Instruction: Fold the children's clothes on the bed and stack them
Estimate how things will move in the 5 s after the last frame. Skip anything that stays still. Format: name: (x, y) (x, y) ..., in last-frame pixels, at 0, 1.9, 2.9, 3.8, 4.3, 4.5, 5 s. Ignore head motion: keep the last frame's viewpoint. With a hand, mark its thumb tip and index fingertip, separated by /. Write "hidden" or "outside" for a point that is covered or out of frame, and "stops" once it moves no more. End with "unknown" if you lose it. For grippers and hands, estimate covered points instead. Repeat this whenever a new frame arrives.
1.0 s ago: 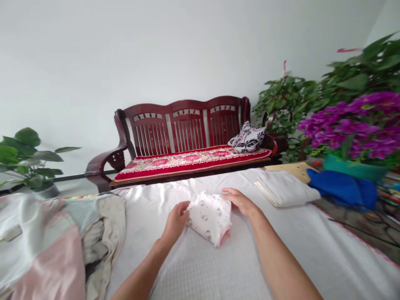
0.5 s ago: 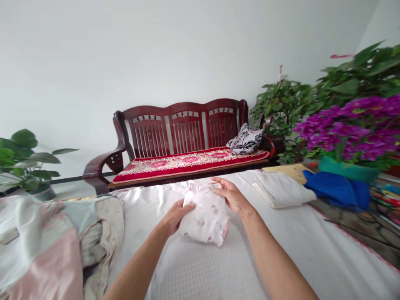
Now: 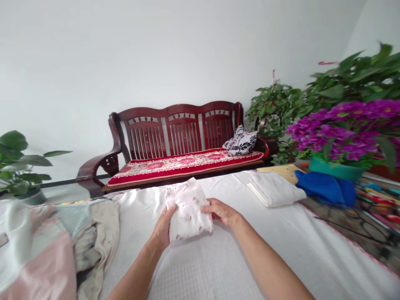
white floral-print baby garment: (189, 210) hidden (276, 199) stops
white shirt with pink sleeves: (26, 248) (26, 248) (26, 248) outside outside outside outside
left hand: (179, 205)/(179, 200) (191, 220)/(191, 218) (190, 241)/(193, 235) (25, 284)/(7, 273) (49, 270)/(73, 252) (16, 283)/(45, 253) (8, 280)/(38, 265)

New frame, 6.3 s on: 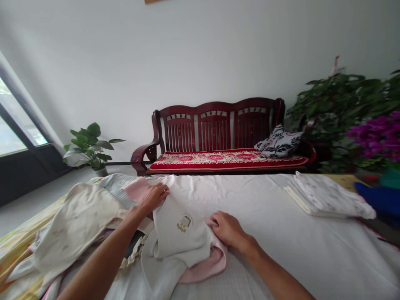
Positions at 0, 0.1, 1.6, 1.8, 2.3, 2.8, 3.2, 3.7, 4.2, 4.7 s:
white shirt with pink sleeves: (180, 238) (183, 232) (234, 209) (229, 204) (239, 187) (224, 218) (222, 222) stops
left hand: (167, 192)/(168, 194) (166, 189)/(169, 189) (181, 169)/(175, 175) (186, 170)/(178, 177) (169, 153)/(165, 160) (185, 176)/(184, 174) (215, 213)/(213, 201) (212, 227)/(213, 211) (225, 255)/(230, 230) (223, 251)/(229, 231)
right hand: (215, 220)/(214, 224) (226, 211)/(224, 214) unknown

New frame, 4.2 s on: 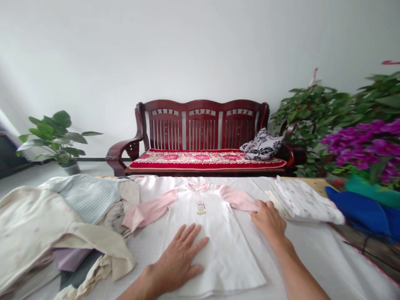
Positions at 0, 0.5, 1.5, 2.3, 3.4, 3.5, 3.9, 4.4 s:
left hand: (201, 269)/(209, 240) (200, 265)/(209, 240) (189, 208)/(187, 206) (176, 198)/(177, 194) (182, 198)/(188, 196) (182, 197)/(188, 194) (194, 203)/(199, 197) (178, 206)/(182, 201)
right hand: (255, 209)/(256, 202) (259, 200)/(259, 202) (233, 208)/(232, 199) (231, 211)/(221, 201) (232, 205)/(223, 196) (232, 206)/(223, 195) (232, 191)/(226, 185) (224, 192)/(223, 187)

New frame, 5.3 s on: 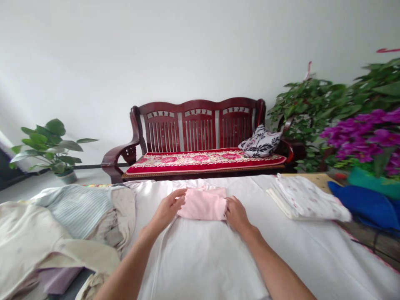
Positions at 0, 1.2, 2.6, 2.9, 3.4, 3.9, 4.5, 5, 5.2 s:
white shirt with pink sleeves: (202, 238) (202, 235) (202, 237) (203, 241) (201, 241) (201, 241) (200, 236) (196, 217) (197, 216)
left hand: (184, 197)/(187, 190) (169, 194)/(172, 189) (172, 205)/(176, 196) (155, 236)/(173, 225) (153, 255)/(168, 250) (156, 258)/(169, 257) (163, 242)/(165, 247) (164, 228)/(164, 224) (164, 229)/(163, 221)
right hand: (222, 203)/(218, 207) (220, 194)/(218, 190) (218, 205)/(215, 196) (241, 220)/(229, 214) (238, 233)/(230, 234) (238, 242)/(225, 239) (234, 227)/(231, 232) (232, 225)/(232, 209) (236, 228)/(233, 208)

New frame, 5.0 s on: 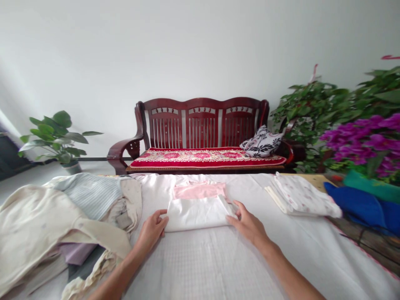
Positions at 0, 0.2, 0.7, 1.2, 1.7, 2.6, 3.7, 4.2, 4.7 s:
white shirt with pink sleeves: (199, 208) (199, 207) (201, 203) (201, 208) (202, 208) (201, 193) (199, 194) (200, 194) (208, 189)
left hand: (170, 216)/(169, 213) (169, 216)/(168, 210) (169, 217)/(166, 205) (171, 224)/(170, 220) (166, 227)/(168, 220) (173, 182)/(174, 182) (177, 192)/(175, 184) (183, 188)/(181, 190) (204, 176)/(200, 178)
right hand: (231, 216)/(232, 203) (235, 219)/(233, 201) (242, 202)/(241, 196) (234, 214)/(230, 205) (241, 224)/(233, 211) (227, 179)/(225, 181) (219, 192)/(219, 184) (199, 196)/(199, 187) (201, 197)/(198, 189)

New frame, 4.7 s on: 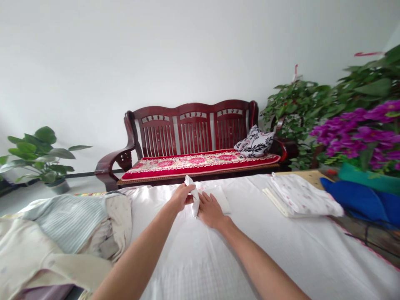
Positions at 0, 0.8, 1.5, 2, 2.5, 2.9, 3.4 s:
white shirt with pink sleeves: (203, 198) (210, 197) (213, 198) (202, 190) (202, 211) (196, 205) (194, 203)
left hand: (197, 185)/(193, 187) (199, 192)/(200, 187) (217, 213)/(217, 196) (192, 187)/(194, 186) (188, 205)/(196, 206) (188, 211)/(187, 202) (184, 208)/(183, 200)
right hand: (197, 208)/(193, 199) (220, 198)/(219, 186) (226, 189)/(222, 191) (220, 184)/(222, 178) (212, 203)/(215, 194) (210, 201)/(213, 193) (217, 193)/(218, 192)

